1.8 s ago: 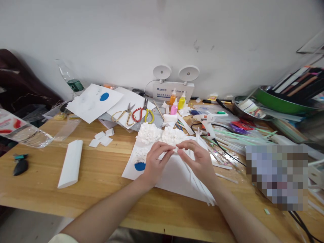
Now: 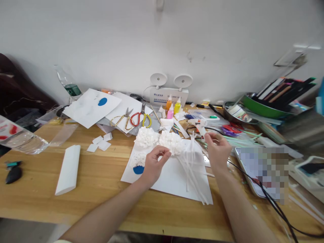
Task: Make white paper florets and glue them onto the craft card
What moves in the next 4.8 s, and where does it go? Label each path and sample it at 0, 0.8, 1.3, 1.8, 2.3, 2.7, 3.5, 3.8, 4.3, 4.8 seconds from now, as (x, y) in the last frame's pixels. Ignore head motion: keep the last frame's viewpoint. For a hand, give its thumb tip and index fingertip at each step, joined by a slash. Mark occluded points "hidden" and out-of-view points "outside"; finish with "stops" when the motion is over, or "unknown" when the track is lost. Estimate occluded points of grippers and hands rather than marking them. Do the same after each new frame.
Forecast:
white hot glue gun: (200, 126) (220, 132) (210, 140) (199, 150) (195, 150) (196, 151) (197, 150) (196, 151) (196, 151) (194, 149)
small white paper floret: (170, 152) (168, 150) (162, 145) (164, 145) (165, 147) (166, 147) (165, 147) (165, 147) stops
left hand: (170, 152)/(170, 154) (167, 150)/(167, 153) (163, 145)/(163, 149) (163, 146)/(164, 148) (165, 147)/(166, 149) (166, 147)/(166, 149) (165, 147)/(166, 149) (165, 147)/(165, 148) (164, 147)/(166, 148) (162, 146)/(163, 147)
right hand: (205, 136)/(206, 135) (210, 131)/(209, 135) (202, 150)/(200, 153) (191, 161)/(193, 167) (191, 163)/(193, 168) (191, 164)/(192, 168) (190, 163)/(192, 169) (189, 163)/(192, 170) (190, 163)/(191, 168) (190, 160)/(189, 165)

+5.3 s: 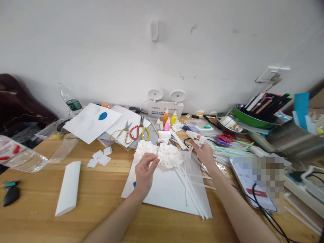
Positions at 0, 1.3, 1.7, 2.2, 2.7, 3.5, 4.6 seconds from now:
small white paper floret: (158, 158) (137, 179) (138, 179) (139, 179) (140, 180) (137, 178) hidden
left hand: (159, 160)/(159, 161) (134, 183)/(138, 187) (133, 184)/(137, 189) (134, 183)/(136, 189) (135, 183)/(133, 187) (137, 183)/(136, 180) (138, 181)/(136, 180)

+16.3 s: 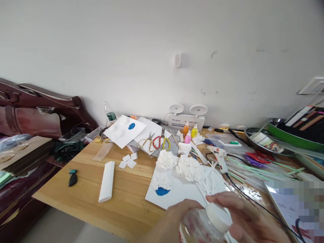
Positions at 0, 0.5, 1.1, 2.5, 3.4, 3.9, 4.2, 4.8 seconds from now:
clear water bottle with red and white label: (200, 228) (97, 144) (106, 141) stops
white bottle cap: hidden (83, 129) (97, 127) stops
small white paper strip: hidden hidden hidden (186, 163) (188, 174) stops
left hand: outside/(199, 208) (106, 140)/(89, 134) (109, 141)/(95, 139) (184, 160)/(186, 167) (188, 173)/(188, 179) (187, 173)/(188, 178) stops

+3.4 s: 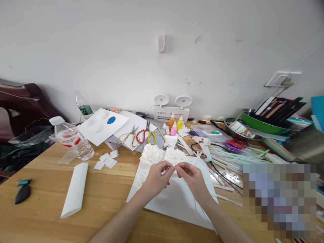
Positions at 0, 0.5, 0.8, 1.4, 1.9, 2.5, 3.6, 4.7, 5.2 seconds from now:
left hand: (175, 167)/(175, 173) (174, 167)/(175, 172) (173, 167)/(175, 172) (174, 169)/(177, 171) (173, 169)/(177, 171) (174, 169)/(177, 169) (177, 169)/(181, 169) (174, 167)/(176, 169) (173, 168)/(177, 169)

